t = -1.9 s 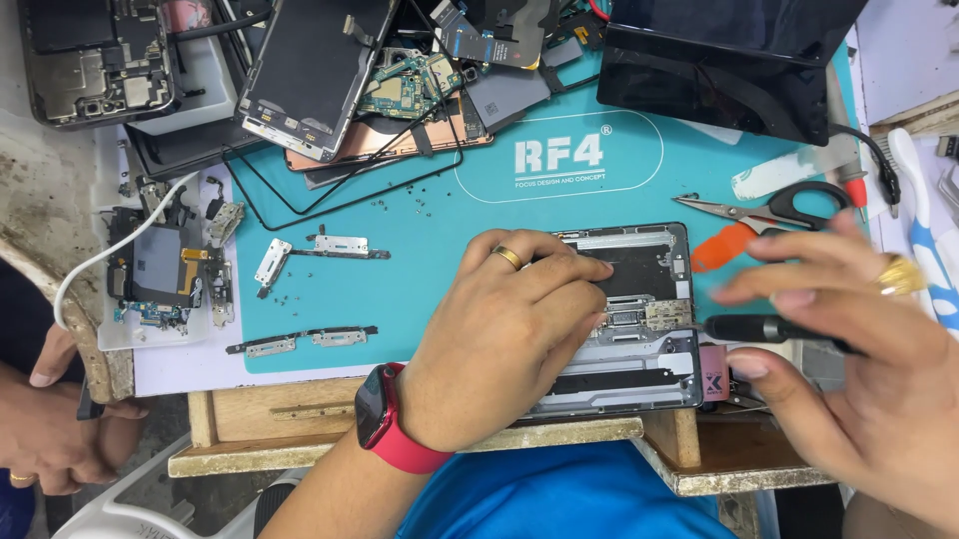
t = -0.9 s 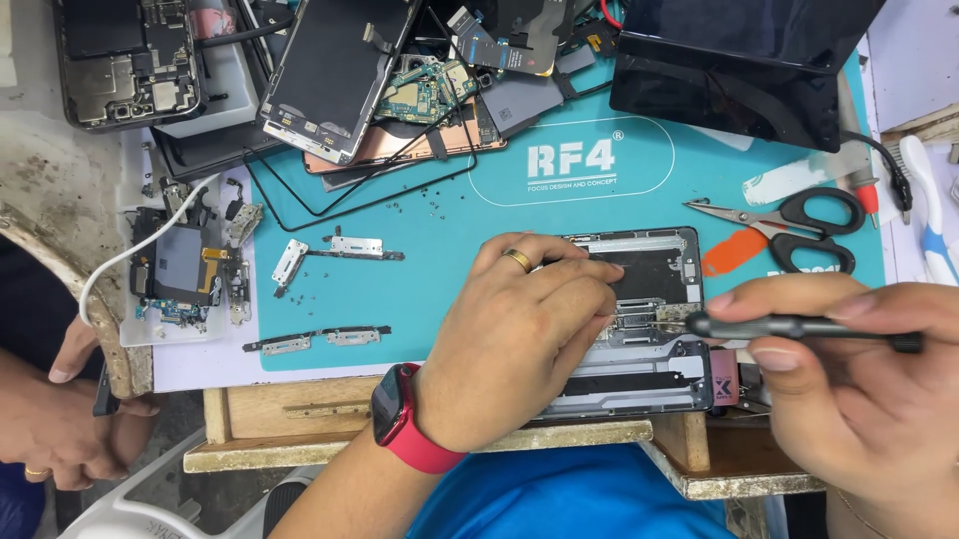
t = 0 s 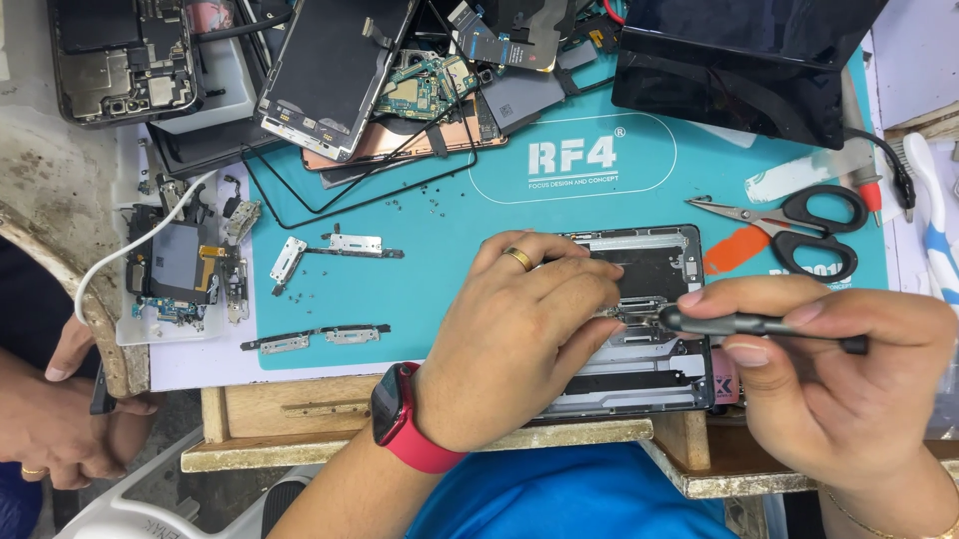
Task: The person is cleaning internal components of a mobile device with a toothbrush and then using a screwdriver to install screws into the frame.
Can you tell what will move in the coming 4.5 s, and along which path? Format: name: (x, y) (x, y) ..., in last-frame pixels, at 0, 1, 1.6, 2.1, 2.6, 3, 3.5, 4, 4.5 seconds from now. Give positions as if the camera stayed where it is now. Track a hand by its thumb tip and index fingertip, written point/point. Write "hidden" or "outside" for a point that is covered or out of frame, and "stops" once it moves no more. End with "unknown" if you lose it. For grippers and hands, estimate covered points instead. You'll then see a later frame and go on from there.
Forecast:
dark grey precision screwdriver: (757, 325) (772, 344) (776, 338) (731, 228) (535, 168) (791, 276) (759, 307) stops
left hand: (621, 321)/(607, 310) (606, 312)/(616, 290) (605, 312)/(613, 295) (603, 316)/(603, 309) (593, 317)/(586, 311) (606, 307)/(601, 278) (608, 306)/(604, 303) stops
right hand: (748, 342)/(819, 317) (747, 363)/(768, 327) (720, 365)/(781, 343) (748, 250)/(752, 238) (552, 170)/(563, 159) (813, 283)/(825, 231) (776, 320)/(811, 287) stops

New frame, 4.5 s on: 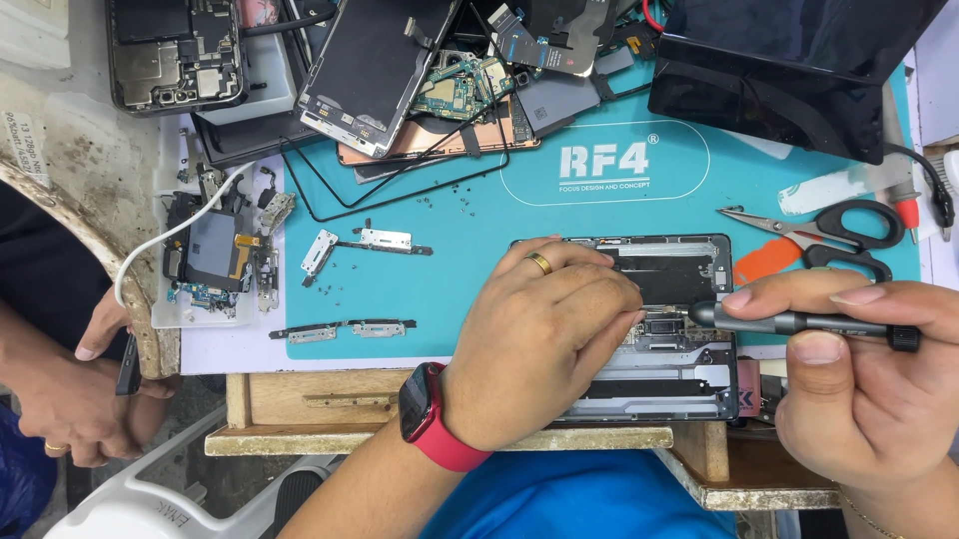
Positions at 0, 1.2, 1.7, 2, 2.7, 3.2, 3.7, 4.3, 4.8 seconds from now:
dark grey precision screwdriver: (794, 322) (795, 331) (798, 333) (797, 331) (543, 192) (532, 174) (833, 211) (793, 307) (806, 310)
left hand: (637, 309)/(632, 308) (624, 299)/(632, 294) (625, 300)/(636, 296) (633, 308)/(643, 303) (650, 385)/(654, 330) (643, 376)/(634, 326) (628, 315)/(623, 308) (660, 333)/(651, 328) (661, 333)/(643, 333)
right hand: (812, 335)/(850, 305) (735, 365)/(799, 306) (739, 361)/(806, 340) (731, 355)/(796, 349) (564, 195)/(562, 183) (544, 173)/(547, 167) (871, 206)/(813, 190) (831, 309)/(845, 260) (843, 313)/(861, 260)

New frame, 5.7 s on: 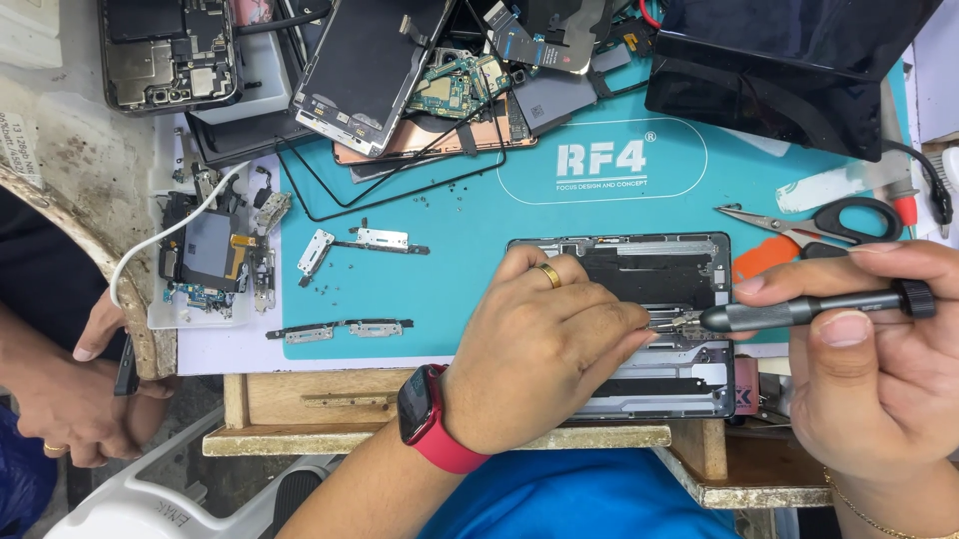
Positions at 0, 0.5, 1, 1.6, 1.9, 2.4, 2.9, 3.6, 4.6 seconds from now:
dark grey precision screwdriver: (806, 310) (835, 330) (832, 330) (831, 332) (827, 332) (809, 336) (864, 329) (805, 349) (824, 333)
left hand: (658, 333)/(641, 326) (639, 305)/(631, 304) (639, 306)/(631, 301) (638, 306)/(630, 302) (638, 306)/(630, 302) (638, 306)/(627, 302) (658, 328)/(640, 323) (650, 322)/(636, 325) (640, 309)/(638, 307)
right hand: (849, 313)/(868, 260) (851, 340)/(889, 297) (844, 338)/(880, 294) (849, 341)/(877, 297) (844, 342)/(874, 296) (815, 353)/(822, 294) (899, 345)/(914, 295) (833, 365)/(861, 340) (835, 348)/(877, 281)

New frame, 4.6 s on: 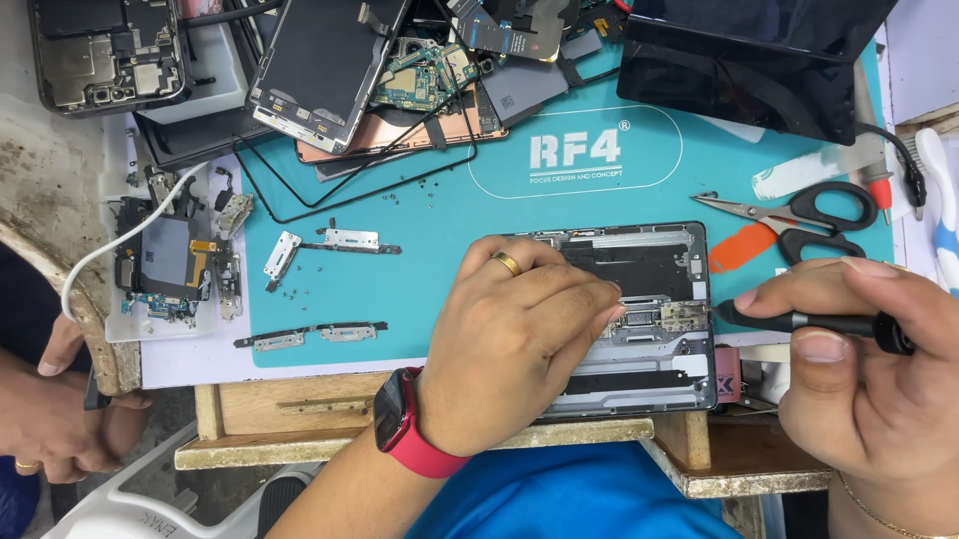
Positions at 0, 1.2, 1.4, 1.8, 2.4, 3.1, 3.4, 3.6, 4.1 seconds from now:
dark grey precision screwdriver: (803, 320) (780, 302) (783, 299) (800, 298) (756, 317) (800, 307) stops
left hand: (618, 303)/(616, 301) (619, 303)/(612, 299) (613, 302)/(608, 296) (611, 303)/(599, 316) (617, 310)/(604, 311) (589, 289)/(609, 270) (575, 282)/(591, 261) (577, 283)/(591, 265) (518, 269)/(547, 247)
right hand: (815, 335)/(855, 267) (744, 327)/(765, 276) (722, 335)/(774, 286) (759, 315)/(791, 290) (752, 338)/(806, 313) (785, 319)/(833, 255) (783, 329)/(796, 269) (761, 332)/(808, 280) (764, 326)/(810, 272)

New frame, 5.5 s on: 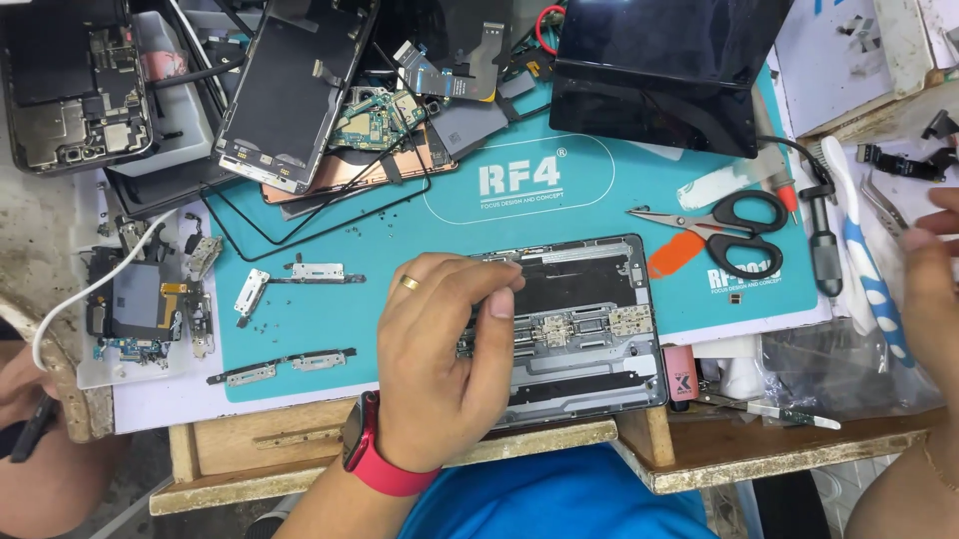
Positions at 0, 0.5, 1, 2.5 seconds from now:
silver metal tweezers: (887, 211) (829, 247) (750, 295) hidden
left hand: (497, 294)/(516, 284) (526, 362)/(521, 326) (548, 442)/(538, 346) (549, 423)/(539, 342)

